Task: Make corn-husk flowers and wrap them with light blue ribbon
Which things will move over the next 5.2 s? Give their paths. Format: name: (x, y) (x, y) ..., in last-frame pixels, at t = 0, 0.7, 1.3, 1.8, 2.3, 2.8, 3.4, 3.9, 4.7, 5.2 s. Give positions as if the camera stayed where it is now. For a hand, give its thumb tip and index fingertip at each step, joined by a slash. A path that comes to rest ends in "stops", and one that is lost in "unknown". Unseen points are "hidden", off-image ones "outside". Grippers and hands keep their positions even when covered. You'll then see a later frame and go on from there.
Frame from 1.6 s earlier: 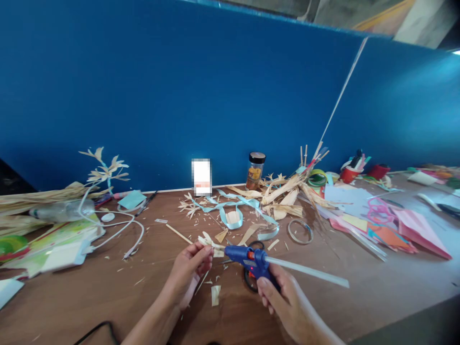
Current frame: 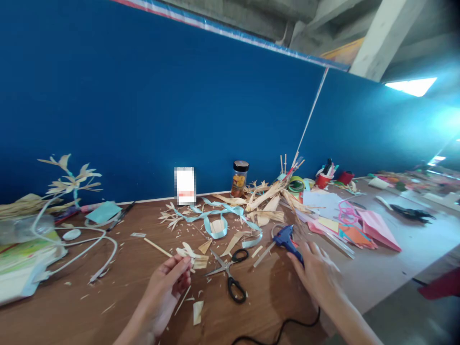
small corn-husk flower: (193, 257) (204, 274) (205, 259) (204, 255) (205, 257) (206, 257) stops
left hand: (191, 260)/(187, 262) (205, 273)/(204, 280) (195, 259)/(199, 254) (200, 265)/(201, 268) (202, 267)/(199, 273) (204, 271)/(205, 275) (205, 272)/(209, 274) (203, 271)/(205, 274) (203, 271)/(205, 277) (202, 274)/(202, 285)
right hand: (293, 252)/(296, 246) (218, 274)/(216, 279) (209, 264)/(211, 269) (205, 260)/(208, 264) (207, 262)/(209, 267) (210, 264)/(208, 273) (212, 266)/(210, 272) (213, 264)/(209, 268) (211, 266)/(210, 271) (211, 268)/(209, 271)

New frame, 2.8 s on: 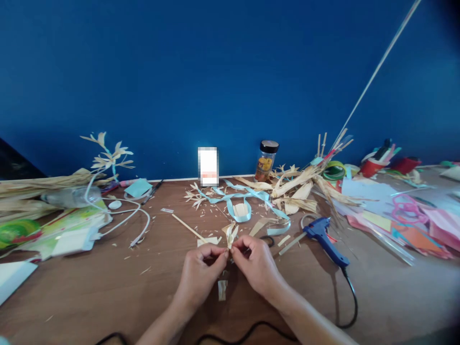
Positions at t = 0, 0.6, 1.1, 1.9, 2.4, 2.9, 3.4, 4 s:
left hand: (229, 254)/(230, 257) (230, 255)/(234, 257) (228, 254)/(230, 257) (228, 254)/(229, 259) (227, 256)/(227, 266) (226, 249)/(228, 247) (228, 252)/(231, 252) (230, 254)/(232, 252)

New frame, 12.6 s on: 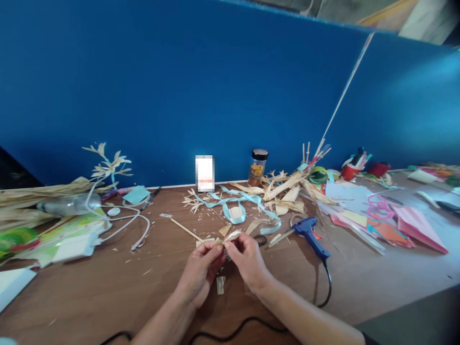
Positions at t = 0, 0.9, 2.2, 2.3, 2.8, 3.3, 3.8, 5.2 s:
blue hot glue gun: (308, 232) (308, 232) (308, 232) (308, 232) (308, 232) (308, 232) (314, 228) (256, 239)
left hand: (222, 247)/(218, 247) (226, 249)/(222, 238) (221, 245)/(220, 248) (221, 246)/(221, 247) (221, 245)/(220, 249) (220, 247)/(217, 245) stops
right hand: (227, 242)/(225, 242) (239, 253)/(234, 250) (231, 250)/(230, 250) (232, 251)/(230, 251) (231, 250)/(228, 249) (309, 249)/(309, 241) (320, 244)/(321, 234) (266, 253)/(259, 246)

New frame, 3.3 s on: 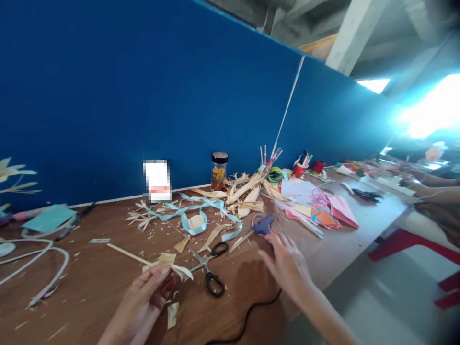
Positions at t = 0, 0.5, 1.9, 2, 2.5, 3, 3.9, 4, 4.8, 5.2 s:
blue hot glue gun: (266, 227) (269, 227) (210, 254) (211, 254) (211, 255) (211, 255) (213, 254) (211, 255) stops
left hand: (169, 271)/(166, 269) (168, 270)/(168, 266) (163, 266)/(165, 270) (164, 266)/(166, 271) (163, 266)/(164, 271) (162, 264)/(163, 270) (163, 265)/(164, 270) (162, 266)/(163, 271) (162, 265)/(165, 269) (167, 267)/(166, 272)
right hand: (265, 251)/(265, 242) (274, 243)/(275, 232) (219, 269)/(213, 260) (220, 268)/(215, 259) (220, 271)/(215, 261) (220, 273)/(215, 266) (222, 272)/(218, 266) (221, 273)/(216, 269) (221, 273)/(216, 266) (217, 270)/(213, 262)

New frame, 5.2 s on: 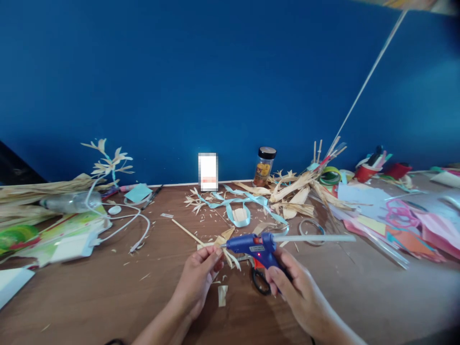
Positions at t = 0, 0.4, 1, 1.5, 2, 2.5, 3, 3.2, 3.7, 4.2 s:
blue hot glue gun: (260, 249) (258, 250) (263, 244) (267, 242) (260, 250) (257, 252) (258, 253) stops
right hand: (273, 267)/(265, 258) (270, 270)/(263, 253) (276, 261)/(266, 263) (279, 255)/(273, 276) (273, 258)/(273, 283) (269, 260)/(264, 280) (270, 262)/(267, 281) (270, 262)/(268, 281) (271, 264)/(266, 281) (272, 265)/(271, 284)

